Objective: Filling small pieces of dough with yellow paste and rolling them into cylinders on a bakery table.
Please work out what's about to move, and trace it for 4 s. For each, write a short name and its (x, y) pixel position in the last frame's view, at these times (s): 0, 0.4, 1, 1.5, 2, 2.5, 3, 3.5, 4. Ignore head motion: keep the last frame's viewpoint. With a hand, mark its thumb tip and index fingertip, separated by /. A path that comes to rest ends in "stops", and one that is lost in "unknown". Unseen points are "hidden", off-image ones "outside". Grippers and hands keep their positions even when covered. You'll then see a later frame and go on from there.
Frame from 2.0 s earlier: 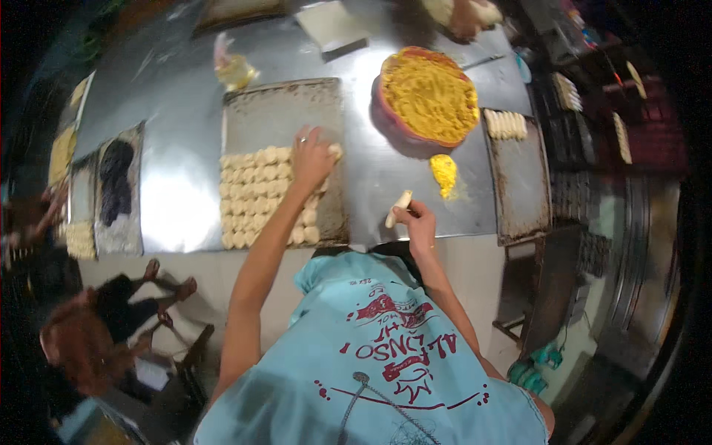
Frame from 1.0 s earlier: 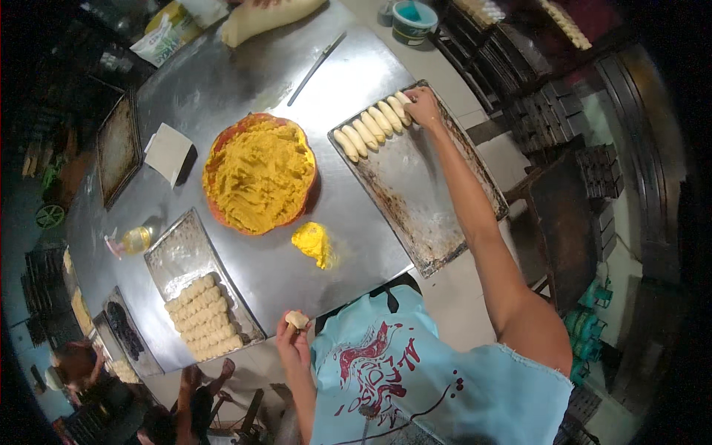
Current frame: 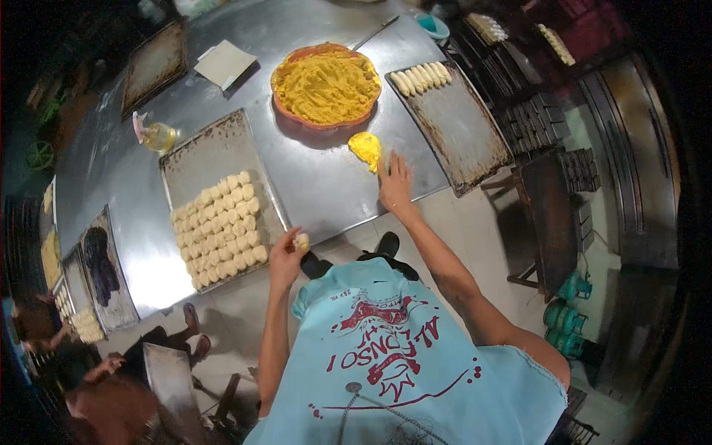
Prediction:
small dough piece: (301, 241) (358, 188) (364, 193) (363, 191) (364, 190) (362, 192) (362, 192) (355, 197) (348, 205)
left hand: (306, 244)/(303, 230) (357, 184)/(355, 182) (360, 190)/(358, 184) (351, 190)/(347, 185) (352, 191)/(346, 188) (348, 191)/(343, 188) (342, 192)/(339, 192) (333, 200)/(329, 196) (346, 189)/(340, 188)
right hand: (384, 181)/(381, 156) (375, 196)/(372, 176) (375, 211)/(374, 187) (377, 205)/(372, 182) (376, 209)/(369, 186) (381, 204)/(377, 182) (356, 205)/(349, 186) (388, 200)/(371, 184) (334, 90)/(322, 82)

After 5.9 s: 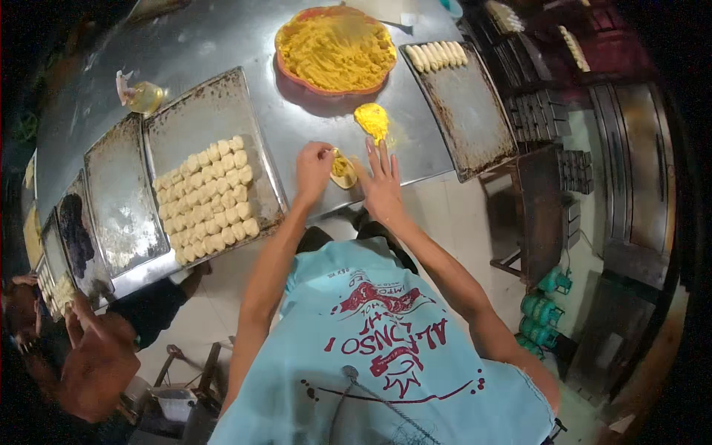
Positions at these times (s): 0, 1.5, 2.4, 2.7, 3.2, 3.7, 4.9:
small dough piece: (343, 170) (346, 175) (341, 178) (367, 190) (350, 169) (475, 90) (472, 55)
small dough piece: (246, 174) (246, 174) (246, 174) (246, 174) (244, 170) (328, 178) (320, 174)
left hand: (334, 154)/(334, 150) (348, 182)/(345, 158) (346, 187)/(337, 164) (362, 198)/(351, 176) (257, 173)/(248, 161) (315, 180)/(315, 180) (317, 183)/(316, 167)
right hand: (369, 192)/(357, 169) (414, 153)/(420, 137) (405, 155)/(412, 137) (403, 171)/(406, 160) (356, 167)/(350, 167) (471, 91)/(471, 93) (402, 149)/(401, 123)

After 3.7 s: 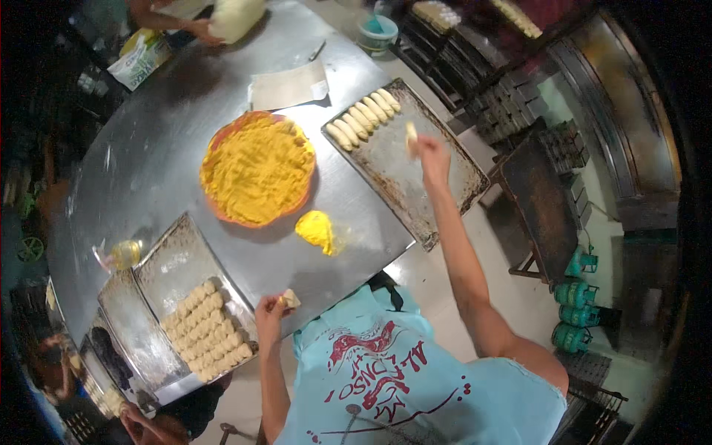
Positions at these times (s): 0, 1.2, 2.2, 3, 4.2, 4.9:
small dough piece: (412, 139) (396, 95) stops
small dough piece: (290, 298) (278, 305) (330, 270) (328, 272) (332, 282) (305, 275)
left hand: (282, 300)/(283, 298) (282, 307)/(277, 293) (323, 263)/(319, 260) (322, 269)/(316, 266) (327, 275)/(323, 270) (296, 255)/(298, 249)
right hand: (408, 143)/(410, 143) (355, 239)/(344, 216) (342, 277)/(335, 259) (343, 277)/(333, 259) (298, 149)/(278, 136) (329, 284)/(314, 273)

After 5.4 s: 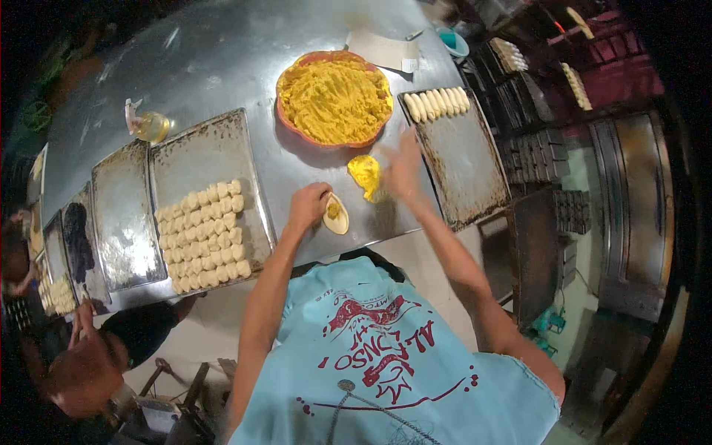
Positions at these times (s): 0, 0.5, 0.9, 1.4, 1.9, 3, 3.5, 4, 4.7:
small dough piece: (335, 214) (331, 215) (336, 211) (345, 220) (336, 216) (340, 221) (356, 234) (306, 238) (480, 105)
small dough piece: (244, 268) (244, 268) (244, 268) (244, 268) (244, 268) (244, 268) (244, 268) (242, 264) (342, 219)
left hand: (329, 195)/(329, 192) (324, 195)/(324, 190) (330, 193)/(331, 190) (349, 218)/(349, 199) (339, 215)/(335, 191) (341, 219)/(342, 199) (351, 245)/(349, 227) (251, 267)/(246, 254) (337, 223)/(334, 218)
right hand: (385, 165)/(377, 146) (383, 152)/(372, 131) (358, 239)/(346, 216) (364, 252)/(349, 229) (367, 243)/(354, 225) (400, 200)/(408, 184) (396, 212)/(403, 200) (309, 237)/(309, 233) (478, 106)/(481, 105)

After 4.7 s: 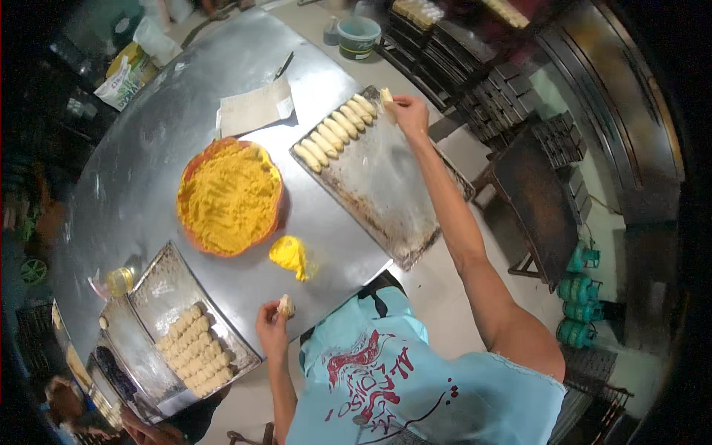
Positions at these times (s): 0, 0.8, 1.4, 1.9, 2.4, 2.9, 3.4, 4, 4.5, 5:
small dough piece: (388, 103) (374, 100) stops
small dough piece: (286, 306) (281, 324) (265, 353) (303, 289) (304, 289) (305, 290) (306, 292) (304, 295) (297, 297) (297, 301)
left hand: (285, 309)/(282, 304) (280, 326)/(277, 320) (268, 350)/(267, 341) (302, 288)/(304, 284) (299, 290)/(295, 286) (297, 290)/(292, 287) (297, 291)/(290, 289) (291, 293)/(287, 293) (284, 296)/(282, 297) (281, 302)/(276, 301)
right hand: (386, 106)/(392, 101) (379, 185)/(377, 176) (323, 269)/(315, 246) (319, 295)/(309, 278) (323, 291)/(313, 272) (329, 292)/(316, 273) (335, 293)/(316, 275) (318, 297)/(303, 282) (315, 296)/(302, 278) (281, 245)/(262, 243)

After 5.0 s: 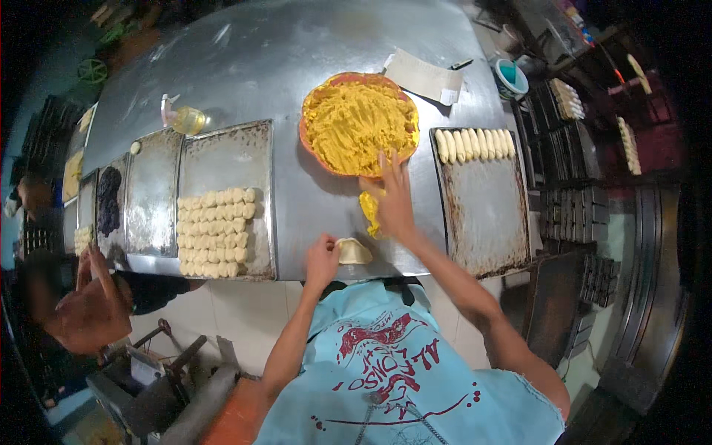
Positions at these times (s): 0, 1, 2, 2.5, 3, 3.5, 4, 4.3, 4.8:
small dough piece: (353, 251) (339, 233) (336, 236) (345, 244) (338, 236) (339, 238) stops
left hand: (335, 243)/(331, 239) (331, 214)/(337, 212) (326, 221)/(330, 216) (338, 246)/(341, 241) (326, 220)/(329, 215) (333, 225)/(335, 221) (350, 242)/(352, 223) (346, 246)/(349, 227) (347, 240)/(347, 215)
right hand: (378, 197)/(365, 183) (351, 258)/(345, 232) (353, 259)/(345, 240) (362, 275)/(354, 249) (391, 184)/(384, 161) (359, 265)/(351, 237) (379, 271)/(372, 249) (422, 243)/(432, 226) (426, 242)/(440, 225)

